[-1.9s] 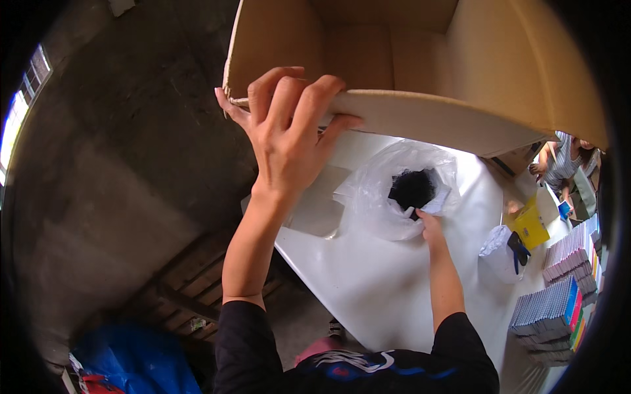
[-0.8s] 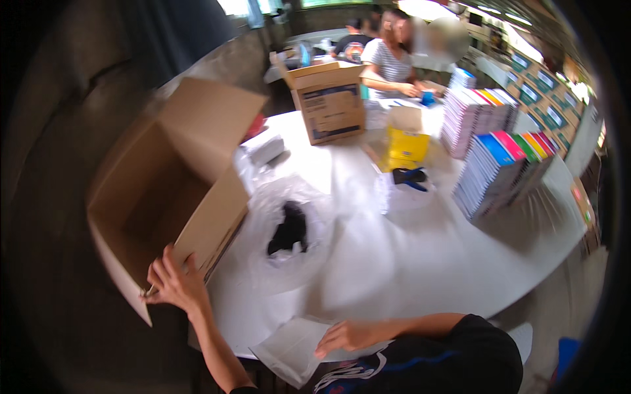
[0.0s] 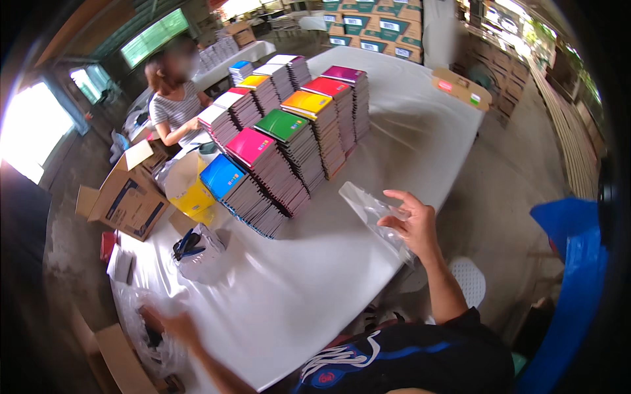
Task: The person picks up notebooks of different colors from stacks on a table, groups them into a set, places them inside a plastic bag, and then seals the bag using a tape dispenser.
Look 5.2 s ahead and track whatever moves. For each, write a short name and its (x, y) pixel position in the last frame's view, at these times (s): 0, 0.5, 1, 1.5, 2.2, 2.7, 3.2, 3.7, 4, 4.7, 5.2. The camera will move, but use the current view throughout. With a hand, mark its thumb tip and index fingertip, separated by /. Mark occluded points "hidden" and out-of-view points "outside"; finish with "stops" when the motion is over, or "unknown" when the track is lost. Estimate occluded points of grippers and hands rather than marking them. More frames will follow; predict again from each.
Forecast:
stack of clear plastic sheets: (377, 217) (382, 184) (368, 209) (373, 214) (347, 219) stops
single clear plastic bag: hidden hidden hidden hidden (387, 184) (393, 184) (394, 184) (397, 154) (341, 212) (354, 216) (347, 221)
left hand: (191, 290)/(156, 280) (391, 225)/(366, 193) (317, 219)/(316, 222) (336, 241)/(317, 256) (372, 193)/(372, 199) (370, 190)/(369, 201) (352, 194)/(351, 212) (390, 198)/(387, 215) (336, 242)/(345, 248) (350, 258)/(337, 246) (378, 236)/(369, 218)
right hand: (382, 216)/(387, 200) (398, 165)/(384, 169) (399, 174)/(405, 166) (400, 194)/(398, 176) (388, 174)/(377, 157) (372, 139)/(374, 154) (394, 145)/(402, 162) (353, 93)/(348, 65) (357, 106)/(346, 90) (398, 202)/(399, 202) (397, 209)/(393, 185)

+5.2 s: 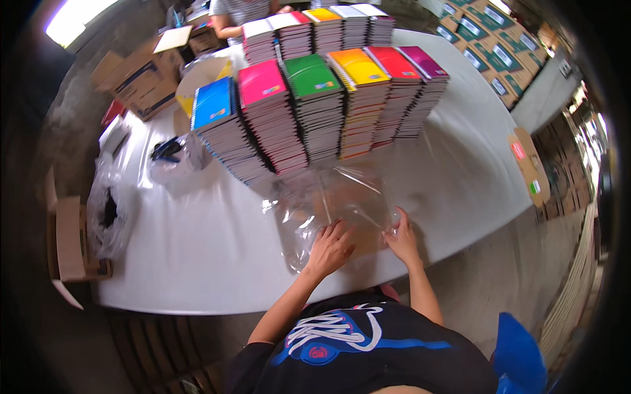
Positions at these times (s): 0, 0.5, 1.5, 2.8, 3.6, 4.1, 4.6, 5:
single clear plastic bag: (330, 212) (333, 213) (304, 223) hidden hidden hidden hidden hidden
black tape dispenser: hidden hidden hidden hidden (258, 242) (258, 242) (279, 218) (289, 250)
left hand: (349, 248)/(351, 225) (358, 238)/(357, 213) (353, 237)/(346, 214) (275, 347)/(273, 347) (323, 358)/(322, 354) (322, 358)/(322, 354) (317, 355)/(317, 352) (314, 353)/(313, 350)
right hand: (386, 233)/(400, 208) (390, 227)/(401, 206) (333, 216)/(319, 205) (249, 343)/(247, 350) (278, 244)/(272, 237) (280, 219)/(286, 212) (290, 219)/(293, 217) (296, 242)/(302, 235)

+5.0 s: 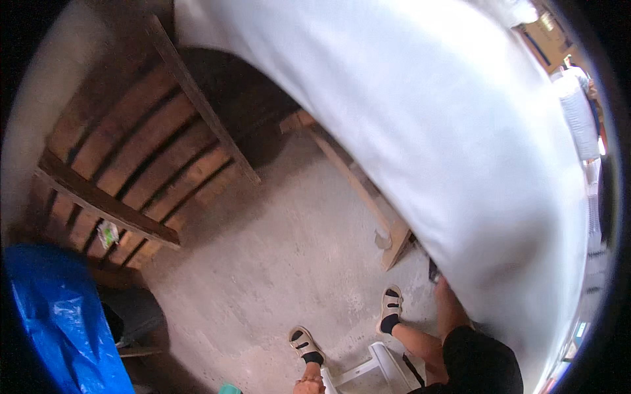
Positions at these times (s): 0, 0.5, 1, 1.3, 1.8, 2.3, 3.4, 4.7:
black tape dispenser: (434, 269) (344, 393) hidden hidden hidden hidden hidden hidden
left hand: (320, 385)/(319, 379) outside/(303, 381) (426, 161)/(406, 155) unknown
right hand: (435, 267)/(442, 265) outside/(376, 373) unknown

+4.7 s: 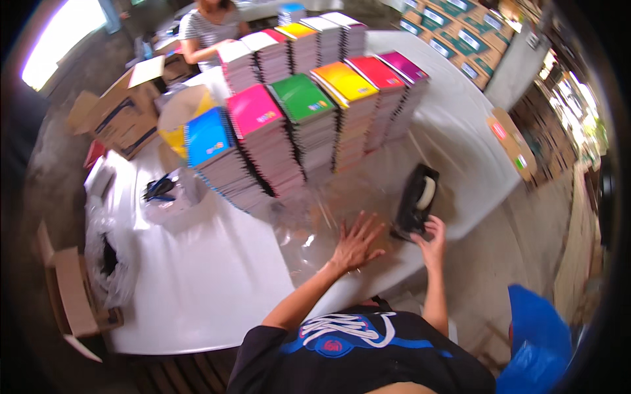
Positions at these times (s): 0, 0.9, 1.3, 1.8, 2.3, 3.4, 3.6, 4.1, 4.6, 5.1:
single clear plastic bag: (330, 234) (316, 247) stops
blue spiral notebook: (209, 136) (205, 141) (192, 187) (210, 202) (198, 130) (261, 216) (264, 216) (242, 185) (320, 211) (254, 187)
blue spiral notebook: hidden hidden (206, 160) (228, 173) (220, 130) (213, 140) stops
pink spiral notebooks: (254, 109) (254, 109) (254, 109) (260, 109) (256, 103) (261, 112) (262, 105) (245, 70) (286, 208) (295, 202)
green spiral notebooks: (302, 97) (302, 97) (302, 97) (302, 97) (302, 97) (302, 97) (302, 97) (302, 97) (305, 93) (307, 79)
left hand: (382, 253)/(382, 225) (199, 147)/(188, 151) (192, 203)/(190, 187) (218, 219)/(202, 198) (203, 146)/(180, 139) (260, 222)/(243, 199) (259, 218)/(243, 198) (221, 179)/(223, 166) (274, 206)/(272, 192) (279, 195)/(276, 182)
right hand: (412, 233)/(427, 221) (242, 153)/(237, 148) (239, 210)/(223, 195) (274, 126)/(259, 115) (268, 115)/(258, 108) (285, 120)/(255, 116) (284, 111)/(262, 106) (283, 81)/(260, 61) (309, 140)/(283, 100) (321, 93)/(309, 74)

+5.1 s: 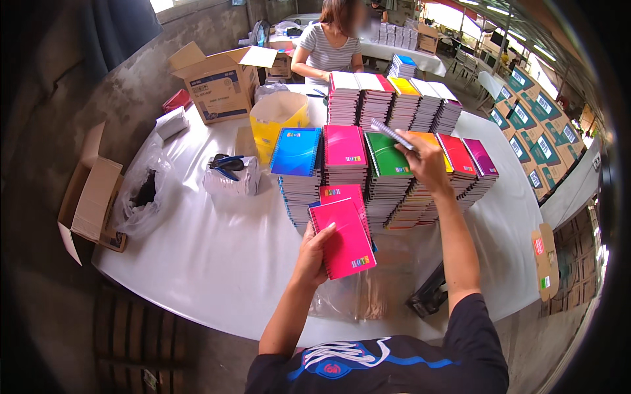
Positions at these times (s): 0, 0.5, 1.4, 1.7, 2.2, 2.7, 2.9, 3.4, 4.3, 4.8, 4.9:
blue spiral notebook: (315, 207) (329, 210) (353, 214) (357, 219) (362, 226) hidden hidden hidden (359, 296) stops
pink spiral notebooks: (342, 235) (353, 196) (380, 193) (383, 213) (391, 208) (402, 218) (408, 217) (403, 231) (363, 290) stops
green spiral notebooks: (392, 136) (352, 242) (352, 229) (355, 231) (360, 235) (416, 237) (421, 247) (400, 262) (360, 285) (357, 288) (358, 291)
yellow spiral notebooks: (434, 148) (434, 148) (409, 229) (397, 255) (410, 253) (423, 223) (428, 223) (408, 244) (370, 279) (363, 278) (364, 280)
red spiral notebooks: (457, 156) (457, 156) (457, 156) (457, 156) (454, 151) (398, 266) (402, 266) (385, 284) (369, 273) (362, 275) (363, 277)
purple spiral notebooks: (481, 158) (481, 158) (481, 158) (481, 158) (481, 158) (481, 158) (481, 156) (441, 262) (370, 268) (361, 270) (362, 273)
left hand: (332, 223)/(332, 212) (341, 233)/(343, 222) (356, 226)/(379, 216) (363, 249)/(374, 240) (378, 242)/(385, 233) (379, 250)/(391, 244) (382, 254)/(392, 248) (365, 262)/(381, 255) (342, 288)/(347, 257) (363, 304)/(346, 264) (362, 305)/(344, 263)
right hand: (400, 153)/(397, 132) (406, 226)/(399, 180) (408, 255)/(405, 229) (445, 200)/(449, 158) (466, 164)/(465, 154) (430, 283)/(421, 255) (481, 188)/(485, 154) (464, 238)/(455, 234) (360, 304)/(377, 264) (350, 304)/(373, 265) (353, 303)/(372, 267)

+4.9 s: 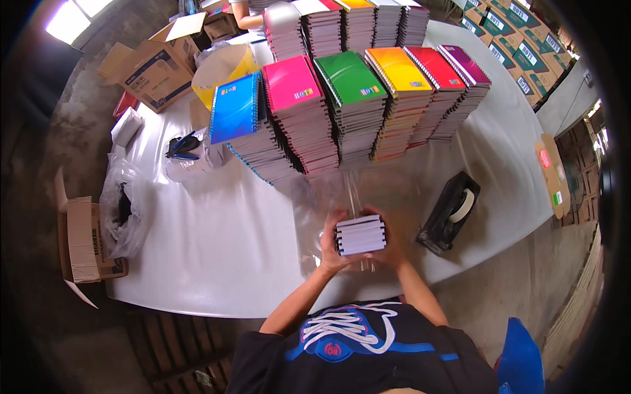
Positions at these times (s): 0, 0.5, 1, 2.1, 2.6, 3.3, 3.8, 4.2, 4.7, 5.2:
single clear plastic bag: (351, 205) (351, 205) (351, 205) (343, 235) (352, 213) (354, 224) (348, 235) (353, 235) (351, 230) (354, 235)
blue spiral notebook: (362, 252) (360, 248) (362, 245) (372, 212) (364, 215) (360, 218) (350, 225) stops
left hand: (367, 255)/(336, 212) (372, 247)/(342, 216) (373, 242)/(341, 214) (334, 247)/(331, 213) (355, 244)/(343, 198) (348, 202)/(330, 168) (349, 241)/(351, 218) (355, 250)/(351, 218) (353, 246)/(360, 213) (353, 245)/(364, 212)
right hand: (357, 256)/(370, 209) (356, 246)/(365, 214) (356, 241)/(364, 213) (366, 221)/(368, 211) (355, 225)/(361, 210) (357, 232)/(380, 194) (352, 240)/(371, 203) (382, 249)/(398, 233) (370, 237)/(371, 224) (375, 242)/(376, 222)

